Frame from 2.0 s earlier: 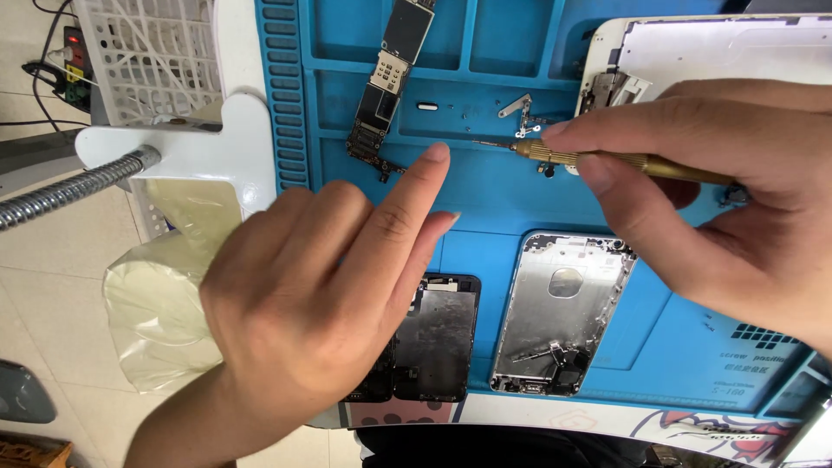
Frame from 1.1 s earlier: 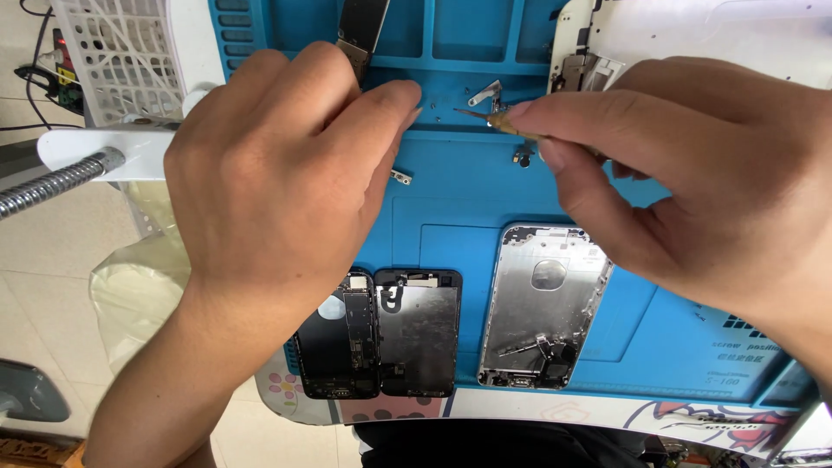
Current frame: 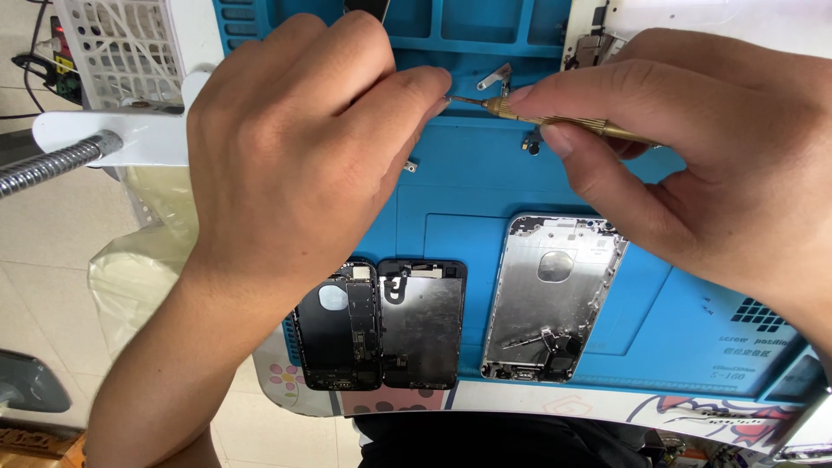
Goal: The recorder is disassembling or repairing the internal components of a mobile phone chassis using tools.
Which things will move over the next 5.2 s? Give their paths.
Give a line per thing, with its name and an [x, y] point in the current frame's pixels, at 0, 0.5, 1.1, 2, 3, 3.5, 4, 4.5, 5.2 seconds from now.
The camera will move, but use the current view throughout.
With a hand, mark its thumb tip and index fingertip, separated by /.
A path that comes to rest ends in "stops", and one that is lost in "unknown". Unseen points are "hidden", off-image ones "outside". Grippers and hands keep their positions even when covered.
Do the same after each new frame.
gold precision screwdriver: [585, 125] [591, 115] [630, 135] outside [784, 364] outside outside outside outside
left hand: [413, 121]/[413, 98] [396, 117]/[402, 103] [394, 129]/[408, 119] [652, 302]/[687, 316] [650, 379]/[687, 365] [623, 432]/[672, 430] [621, 418]/[662, 413] [623, 418]/[664, 409] [710, 432]/[736, 419]
right hand: [553, 121]/[526, 92] [548, 113]/[539, 81] [591, 123]/[569, 94] outside [781, 355]/[798, 351] outside outside/[802, 317] [817, 338]/[778, 309] outside/[818, 402]

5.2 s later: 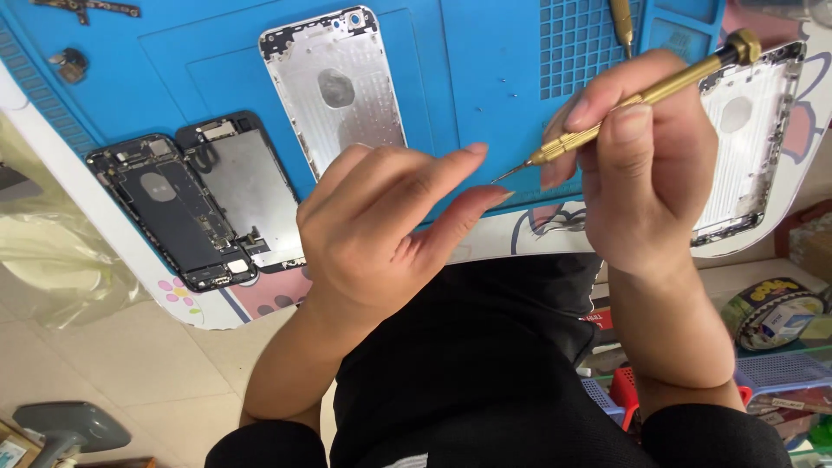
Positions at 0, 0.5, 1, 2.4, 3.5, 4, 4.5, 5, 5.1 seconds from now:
gold precision screwdriver: [624, 112] [599, 185] [627, 188] [632, 179] [605, 166] [568, 129] stops
small black flex cable: [366, 181] [366, 181] [366, 181] [366, 181] [366, 181] [366, 181] [370, 176] [428, 175] [449, 188]
left hand: [499, 193]/[470, 146] [253, 101]/[241, 94] unknown
right hand: [639, 107]/[593, 127] [602, 195]/[574, 189] [609, 187]/[599, 177] [617, 177]/[615, 169] [590, 168]/[593, 167] [545, 180]/[549, 156] [386, 184]/[380, 188] [429, 203]/[433, 204] [464, 211]/[473, 211]

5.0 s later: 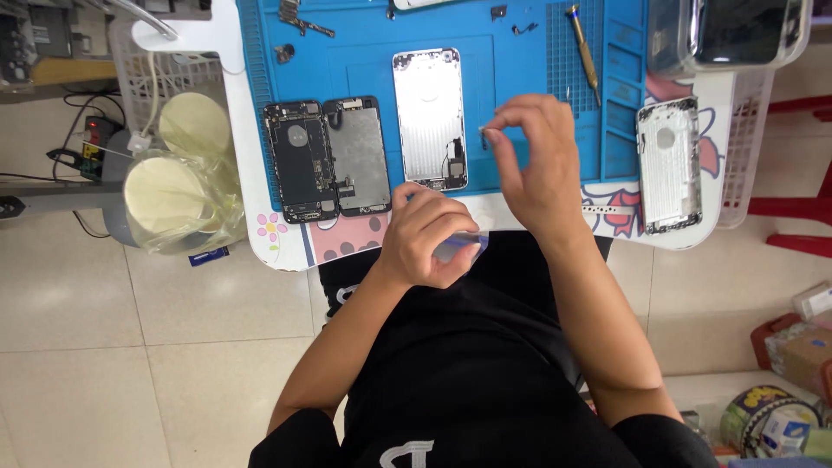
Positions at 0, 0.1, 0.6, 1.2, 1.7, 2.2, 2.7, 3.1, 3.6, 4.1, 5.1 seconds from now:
silver phone back housing: [430, 120] [430, 120] [430, 120] [448, 89] [444, 99] [460, 129] [496, 221] [509, 263] [509, 299] [507, 291] [503, 299]
small black flex cable: [484, 134] [496, 140] [521, 206] [530, 219] [519, 217] [525, 222] [536, 246] [513, 233] [519, 257] [530, 244] [515, 244]
left hand: [474, 239]/[468, 228] [475, 221]/[465, 199] [488, 165]/[432, 73] [464, 155]/[431, 47] [454, 159]/[412, 39] [481, 183]/[431, 68] [468, 197]/[485, 175] [479, 236]/[501, 217] [498, 261]/[516, 236] [495, 253]/[526, 229] [493, 268]/[515, 235]
right hand: [488, 135]/[494, 126] [510, 136]/[518, 128] [538, 200]/[539, 196] [546, 215]/[546, 208] [538, 213]/[539, 206] [540, 211]/[543, 205] [542, 238]/[549, 228] [536, 227]/[542, 214] [534, 255]/[536, 236] [549, 240]/[553, 226] [538, 249]/[517, 216]

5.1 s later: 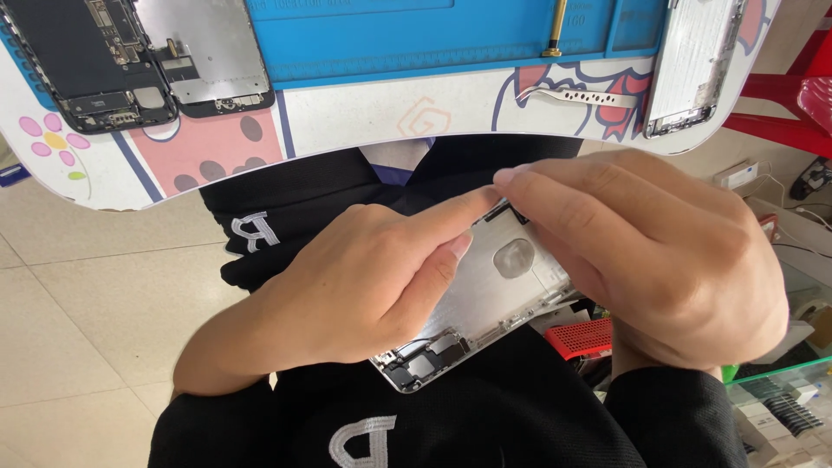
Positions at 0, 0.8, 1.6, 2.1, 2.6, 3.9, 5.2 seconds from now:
silver phone back housing: [474, 292] [475, 255] [468, 242] [451, 241] [452, 243] [450, 249] [460, 261]
small black flex cable: [501, 211] [490, 180] [483, 173] [471, 163] [470, 179] [478, 176] [496, 192]
left hand: [462, 250]/[499, 190] [461, 200]/[488, 191] [463, 169]/[467, 153] [454, 166]/[457, 154] [453, 186]/[467, 151] [462, 166]/[465, 151] [479, 185]/[481, 165]
right hand: [540, 227]/[515, 176] [577, 321]/[543, 105] [535, 292]/[541, 104] [524, 291]/[532, 112] [497, 305]/[508, 149] [477, 299]/[518, 153] [472, 315]/[508, 185]

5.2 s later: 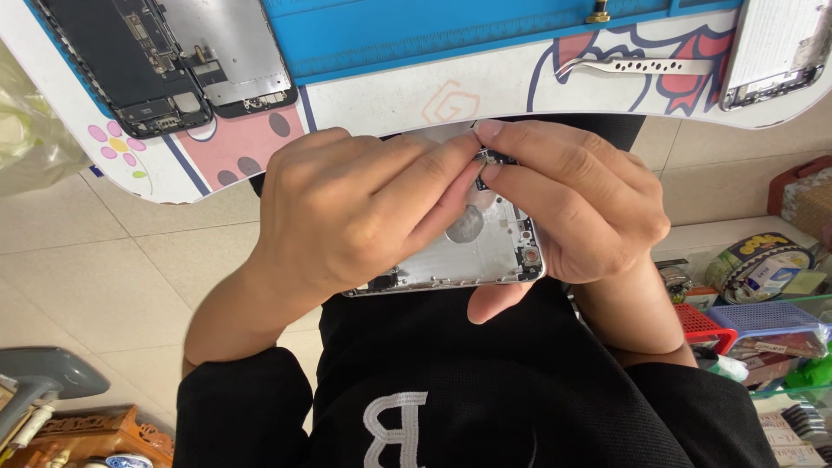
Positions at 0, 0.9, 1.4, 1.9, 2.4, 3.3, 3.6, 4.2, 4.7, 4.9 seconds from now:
gold precision screwdriver: [599, 10] [599, 10] [599, 10] [599, 10] outside outside outside outside outside outside
silver phone back housing: [442, 244] [440, 217] [419, 196] [409, 143] [411, 128] [413, 121] stops
small black flex cable: [482, 169] [480, 138] [464, 115] [435, 50] [440, 34] [442, 28] [445, 33] stops
left hand: [466, 162]/[462, 138] [464, 129]/[454, 122] [445, 106]/[446, 100] [418, 40]/[421, 37] [421, 20]/[422, 16] [424, 19]/[424, 16] [426, 21]/[425, 15] stops
right hand: [455, 303]/[499, 160] [500, 285]/[575, 95] [538, 256]/[538, 46] outside outside outside outside outside outside outside

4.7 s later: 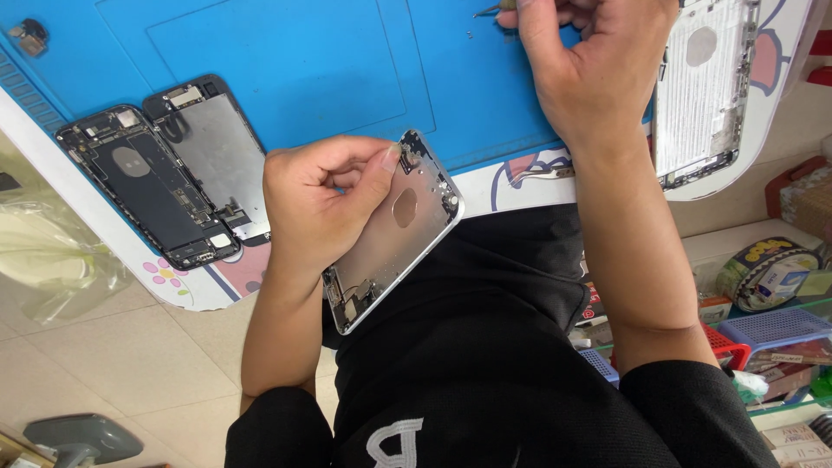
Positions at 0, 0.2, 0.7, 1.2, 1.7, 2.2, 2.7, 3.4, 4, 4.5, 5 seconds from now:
gold precision screwdriver: [510, 5] [511, 7] [563, 31] [581, 66] [524, 138] hidden hidden hidden [569, 181] [588, 122] [564, 131]
right hand: outside [540, 1]/[533, 5] [536, 31]/[515, 21] [540, 49]/[526, 33] [532, 115]/[560, 114] [504, 134]/[509, 128] [478, 111]/[506, 111] [569, 106]/[582, 104] [591, 189]/[596, 178] [567, 89]/[543, 89] [546, 100]/[526, 102]

